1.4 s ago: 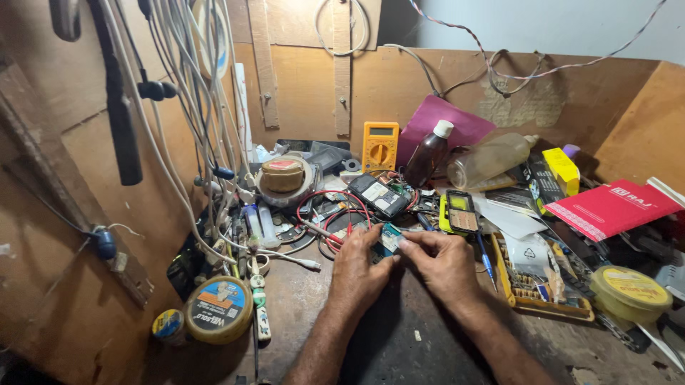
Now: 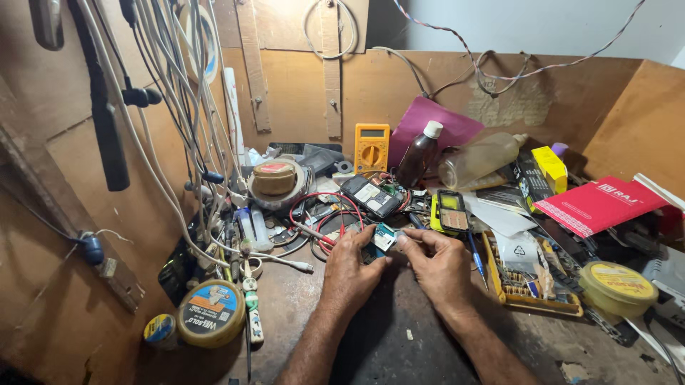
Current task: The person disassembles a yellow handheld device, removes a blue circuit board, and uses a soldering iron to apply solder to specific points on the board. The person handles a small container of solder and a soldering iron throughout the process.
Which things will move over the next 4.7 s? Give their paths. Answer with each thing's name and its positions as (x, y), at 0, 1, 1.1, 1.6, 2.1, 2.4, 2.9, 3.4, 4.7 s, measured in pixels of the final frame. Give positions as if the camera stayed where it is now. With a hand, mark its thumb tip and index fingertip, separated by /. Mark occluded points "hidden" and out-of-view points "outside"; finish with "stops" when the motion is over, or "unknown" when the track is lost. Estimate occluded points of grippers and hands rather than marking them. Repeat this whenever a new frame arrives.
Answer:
flat metal pry tool: hidden (413, 247) (413, 247) (413, 248) (409, 248) (410, 244) (424, 238) (463, 231) (465, 237)
right hand: (401, 238)/(405, 229) (386, 252)/(404, 247) (386, 251)/(405, 247) (387, 252)/(406, 243) (387, 253)/(400, 238) (387, 249)/(398, 240) (393, 243)/(395, 238) (437, 232)/(443, 228) (451, 240)/(464, 239)

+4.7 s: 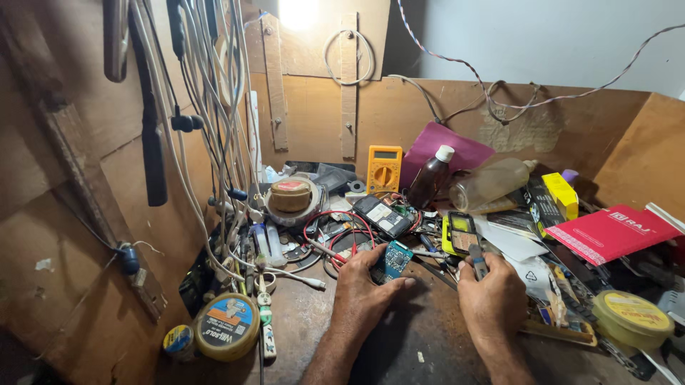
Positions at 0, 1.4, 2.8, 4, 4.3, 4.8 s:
blue circuit board: (393, 262) (393, 261) (415, 267) (403, 260) stops
flat metal pry tool: (477, 261) hidden (465, 263) (440, 268) stops
left hand: (412, 284)/(385, 246) (385, 260)/(364, 227) (400, 276)/(406, 260) (392, 274)/(392, 253) stops
right hand: (463, 264)/(476, 263) (406, 270)/(411, 260) (437, 258)/(444, 247) (416, 268)/(420, 269) stops

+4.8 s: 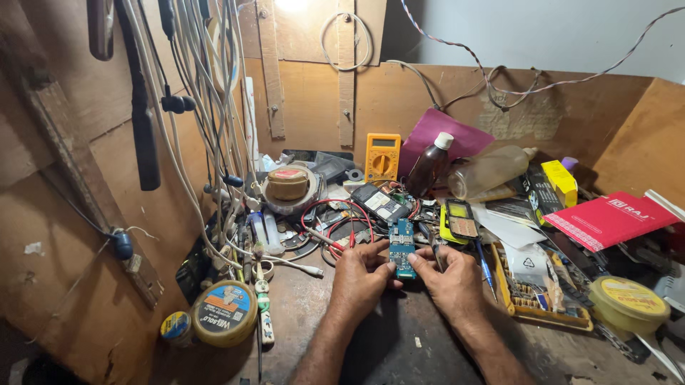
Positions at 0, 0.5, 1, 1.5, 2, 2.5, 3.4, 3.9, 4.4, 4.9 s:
left hand: (393, 264)/(392, 239) (384, 247)/(388, 247) (447, 304)/(447, 303) (434, 283)/(428, 280) (433, 261)/(432, 258) (433, 269)/(433, 273) (433, 269)/(427, 252) (396, 260)/(396, 237) (382, 256)/(382, 234) (381, 258)/(382, 234)

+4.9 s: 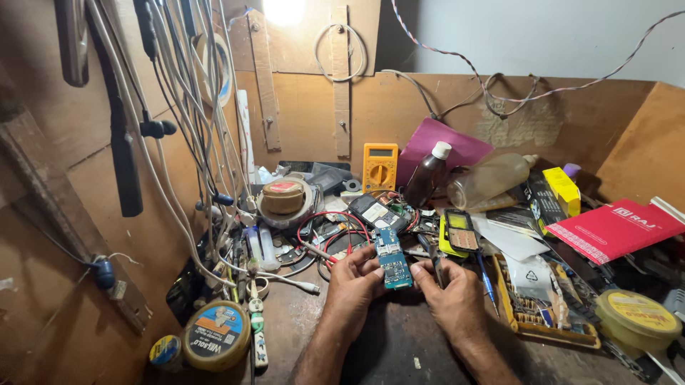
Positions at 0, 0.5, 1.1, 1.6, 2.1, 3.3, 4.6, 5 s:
blue circuit board: (392, 258) (391, 258) (389, 257) (397, 280) (393, 285) (377, 290) stops
flat metal pry tool: (437, 266) (444, 259) (437, 275) (433, 279) (430, 283) (431, 278) (393, 287) (393, 287)
small brown flux tub: (283, 200) (283, 200) (283, 200) (283, 200) (283, 200) (287, 195) (328, 248) (324, 246)
brown lid with red label: (283, 188) (283, 188) (283, 188) (283, 188) (283, 188) (288, 187) (328, 239) (328, 239)
left hand: (381, 271)/(382, 245) (380, 271)/(378, 242) (384, 259)/(374, 242) (395, 310)/(389, 265) (397, 306)/(383, 257) (300, 207)/(270, 180) (351, 256)/(313, 224) (348, 257)/(323, 219)
right hand: (414, 267)/(417, 268) (433, 251)/(443, 246) (439, 277)/(443, 248) (440, 269)/(447, 253) (437, 270)/(446, 255) (433, 268)/(443, 255) (378, 268)/(392, 236) (325, 266)/(336, 219)

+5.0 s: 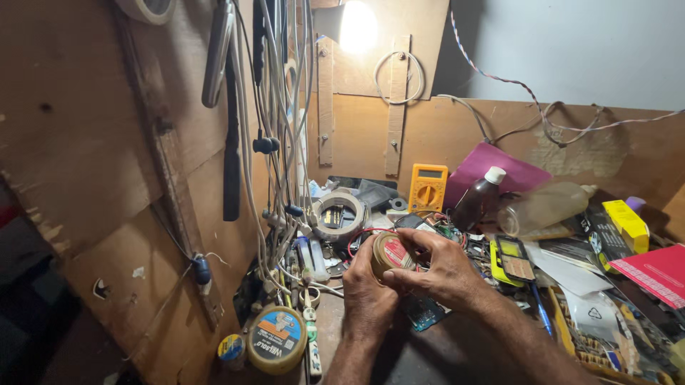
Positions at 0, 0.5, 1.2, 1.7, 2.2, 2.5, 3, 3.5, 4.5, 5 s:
small brown flux tub: (390, 260) (393, 261) (392, 256) (391, 252) (392, 257) (386, 257) (356, 206) (334, 209) stops
brown lid with red label: (394, 253) (399, 255) (432, 231) (429, 232) (398, 254) (393, 253) (361, 203) (335, 205) stops
yellow solder paste tub: (278, 344) (278, 344) (278, 344) (278, 344) (278, 344) (278, 344) (278, 344) (278, 344) (361, 228) (369, 242)
yellow lid with blue and black label: (276, 336) (276, 336) (276, 336) (276, 336) (276, 336) (276, 336) (276, 336) (276, 336) (371, 223) (377, 237)
left hand: (410, 273)/(387, 234) (409, 274)/(393, 238) (415, 275)/(386, 235) (418, 273)/(379, 229) (412, 274)/(385, 230) (413, 268)/(362, 217) (351, 263)/(319, 228) (345, 263)/(325, 238) (363, 245)/(364, 238) (343, 230)/(381, 233)
right hand: (387, 280)/(395, 235) (393, 276)/(397, 234) (430, 229)/(428, 215) (428, 247)/(427, 226) (386, 279)/(383, 231) (385, 278)/(380, 233) (347, 220)/(351, 181) (323, 218)/(337, 183) (352, 250)/(360, 203) (369, 261)/(378, 218)

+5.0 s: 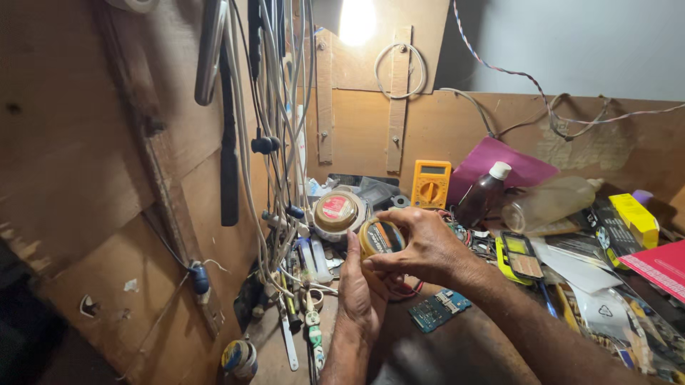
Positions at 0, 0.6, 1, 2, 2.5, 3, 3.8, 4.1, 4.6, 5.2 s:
yellow solder paste tub: (374, 245) (378, 248) (360, 241) (380, 257) (385, 255) stops
yellow lid with blue and black label: (381, 240) (387, 239) (419, 218) hidden hidden hidden hidden hidden hidden hidden
thin blue-handled tool: hidden hidden hidden hidden hidden hidden hidden hidden (485, 236) (491, 211)
left hand: (345, 233)/(385, 235) (353, 234)/(383, 234) (326, 238)/(363, 234) (356, 245)/(390, 244) (360, 246)/(396, 247) stops
right hand: (374, 264)/(381, 219) (380, 260)/(384, 221) (401, 240)/(416, 200) (547, 270)/(548, 265) (489, 263)/(490, 261) (468, 242)/(479, 243) (464, 258)/(484, 244) (463, 244)/(482, 239) (479, 204)/(490, 208) (485, 210)/(486, 197)

